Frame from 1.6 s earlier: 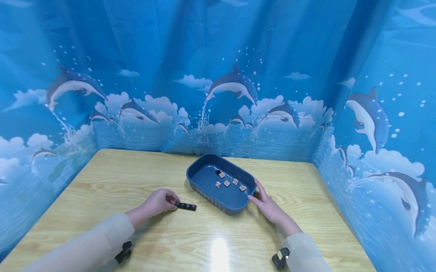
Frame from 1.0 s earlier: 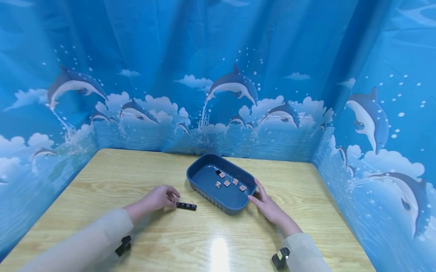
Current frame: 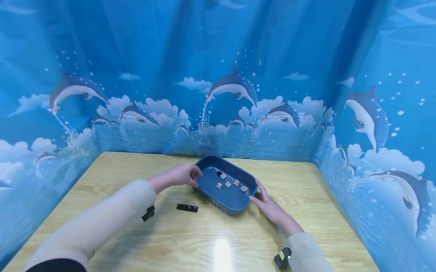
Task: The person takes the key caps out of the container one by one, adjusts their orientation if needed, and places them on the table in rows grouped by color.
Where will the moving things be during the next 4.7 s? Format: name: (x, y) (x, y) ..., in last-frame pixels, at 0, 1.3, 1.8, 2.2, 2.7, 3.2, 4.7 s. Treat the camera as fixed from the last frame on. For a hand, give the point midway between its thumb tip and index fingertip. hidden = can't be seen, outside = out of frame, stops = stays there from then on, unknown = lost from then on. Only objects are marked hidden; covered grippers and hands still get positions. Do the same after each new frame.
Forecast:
black key cap: (219, 174) (219, 174) (220, 174) (221, 174) (222, 176) (226, 179) (188, 195)
left hand: (199, 182) (223, 178) (223, 178) (223, 179) (222, 179) (226, 180) (188, 197)

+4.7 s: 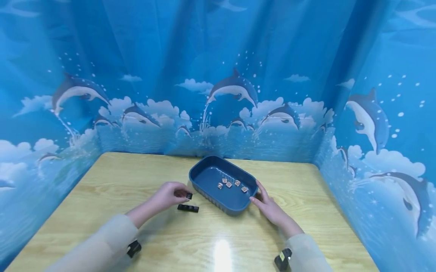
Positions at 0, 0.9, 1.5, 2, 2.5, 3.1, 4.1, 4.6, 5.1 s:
black key cap: (189, 196) (174, 204) stops
left hand: (189, 197) (174, 207) (175, 207) (176, 207) (175, 205) (189, 183) (219, 184) (220, 186) (220, 190)

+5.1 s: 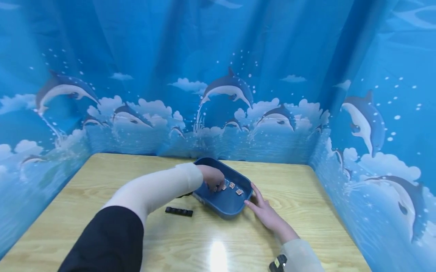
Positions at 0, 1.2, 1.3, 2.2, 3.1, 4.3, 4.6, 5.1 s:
pale pink key cap: (216, 188) (212, 174) (211, 175) (199, 194) (189, 215) (189, 221) stops
left hand: (214, 193) (214, 176) (213, 177) (199, 195) (187, 217) (186, 224) (185, 223) (186, 216)

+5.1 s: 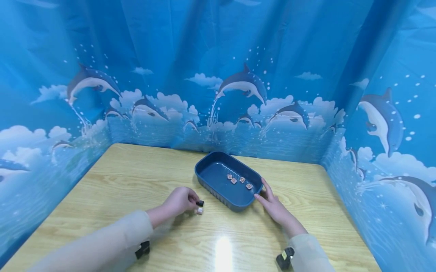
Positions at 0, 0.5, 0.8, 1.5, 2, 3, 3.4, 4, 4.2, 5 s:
pale pink key cap: (230, 177) (230, 177) (230, 177) (230, 177) (231, 176) (233, 177) (233, 174) (226, 174) (224, 175) (209, 193)
left hand: (198, 206) (210, 189) (218, 182) (227, 176) (232, 179) (233, 180) (233, 174) (228, 178) (226, 178) (211, 194)

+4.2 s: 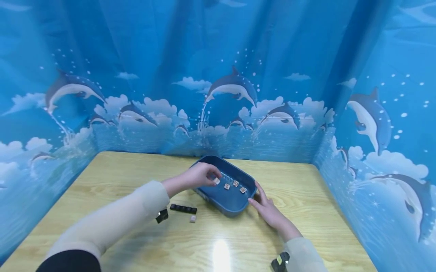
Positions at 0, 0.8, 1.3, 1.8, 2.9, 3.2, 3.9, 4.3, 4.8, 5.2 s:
pale pink key cap: (217, 181) (201, 200) (190, 210) (185, 215) (186, 217) stops
left hand: (218, 183) (203, 201) (192, 212) (185, 217) (185, 219) (185, 219) (185, 220) (185, 220) (187, 208) (197, 191)

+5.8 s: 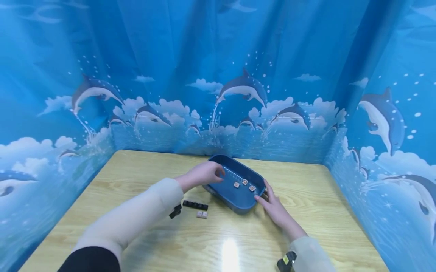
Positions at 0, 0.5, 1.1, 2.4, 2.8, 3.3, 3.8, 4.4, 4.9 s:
pale pink key cap: (236, 184) (236, 184) (239, 186) (243, 174) (238, 174) (224, 175) (208, 184) (193, 203) (194, 212)
left hand: (224, 180) (236, 181) (240, 191) (245, 176) (242, 176) (228, 176) (211, 185) (193, 204) (193, 213)

